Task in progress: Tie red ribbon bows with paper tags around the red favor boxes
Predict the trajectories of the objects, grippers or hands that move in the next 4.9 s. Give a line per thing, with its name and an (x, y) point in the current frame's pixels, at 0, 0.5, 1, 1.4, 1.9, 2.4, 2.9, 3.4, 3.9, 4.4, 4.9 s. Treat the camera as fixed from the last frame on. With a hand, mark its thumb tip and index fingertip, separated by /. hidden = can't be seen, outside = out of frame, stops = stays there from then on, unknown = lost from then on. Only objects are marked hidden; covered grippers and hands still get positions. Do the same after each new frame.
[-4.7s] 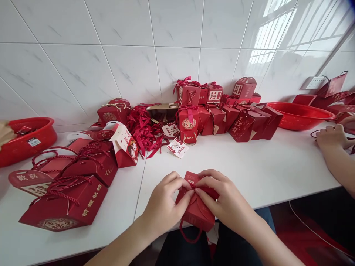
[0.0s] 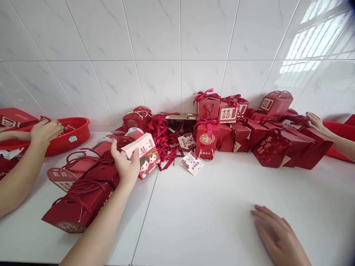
red and white favor box with cartoon couple: (143, 156) (182, 181) (200, 191) (195, 191) (188, 223) (185, 223) (192, 206) (203, 171) stops
dark red ribbon strap with gold fasteners: (177, 157) (177, 157) (177, 157) (177, 157) (177, 157) (182, 153) (187, 147) (222, 131) (203, 136) (199, 135) (199, 135)
left hand: (141, 148)/(118, 140) (171, 170)/(170, 168) (185, 197)/(190, 187) (194, 232)/(201, 189) (184, 196)/(179, 201) (185, 212)/(175, 210) (186, 198)/(184, 198) (200, 147)/(193, 140) (200, 128)/(205, 138) (198, 123)/(196, 139) (204, 122)/(199, 139)

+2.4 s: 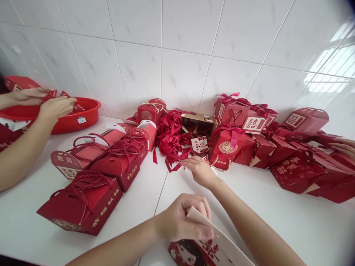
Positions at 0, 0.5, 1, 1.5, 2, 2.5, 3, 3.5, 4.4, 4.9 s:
red and white favor box with cartoon couple: (205, 248) (216, 229) (229, 186) (229, 186) (229, 186) (229, 186) (229, 186) (229, 186) (229, 186) (230, 180)
dark red ribbon strap with gold fasteners: (196, 155) (205, 152) (266, 143) (242, 145) (235, 143) (233, 142) (237, 142) (236, 141) (267, 163) (286, 171)
left hand: (217, 242)/(198, 232) (212, 219)/(209, 218) (234, 158)/(226, 147) (270, 138)/(272, 154) (263, 130)/(254, 151) (268, 130)/(253, 151) (270, 131)/(262, 148) (266, 134)/(259, 147) (240, 154)/(229, 158) (228, 162)/(223, 165)
right hand: (194, 167)/(180, 164) (208, 140)/(205, 136) (299, 134)/(316, 118) (271, 148)/(290, 134) (260, 143)/(270, 129) (263, 137)/(269, 129) (268, 138)/(280, 133) (277, 136)/(286, 124) (309, 147)/(325, 137) (347, 154)/outside

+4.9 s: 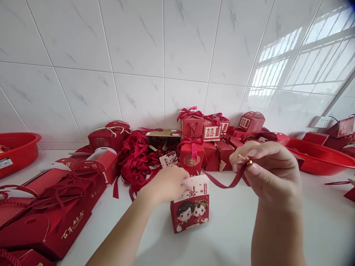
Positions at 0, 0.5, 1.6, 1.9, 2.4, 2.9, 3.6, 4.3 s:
red and white favor box with cartoon couple: (190, 205) (188, 173) (202, 167) (207, 165) (210, 164) (194, 178) (199, 176) (200, 175)
dark red ribbon strap with gold fasteners: (229, 185) (194, 180) (202, 170) (190, 162) (188, 159) (164, 188) (169, 182) (169, 181)
left hand: (187, 184)/(181, 189) (189, 150)/(186, 152) (212, 181)/(205, 166) (194, 162)/(188, 149) (170, 169)/(175, 163) (166, 164)/(177, 161) (182, 180)/(191, 179) (181, 178)/(187, 175)
right hand: (247, 169)/(254, 160) (202, 170)/(203, 167) (204, 162)/(214, 139) (208, 156)/(216, 158) (212, 153)/(223, 156) (190, 197)/(201, 195) (196, 189)/(203, 189) (194, 188)/(202, 187)

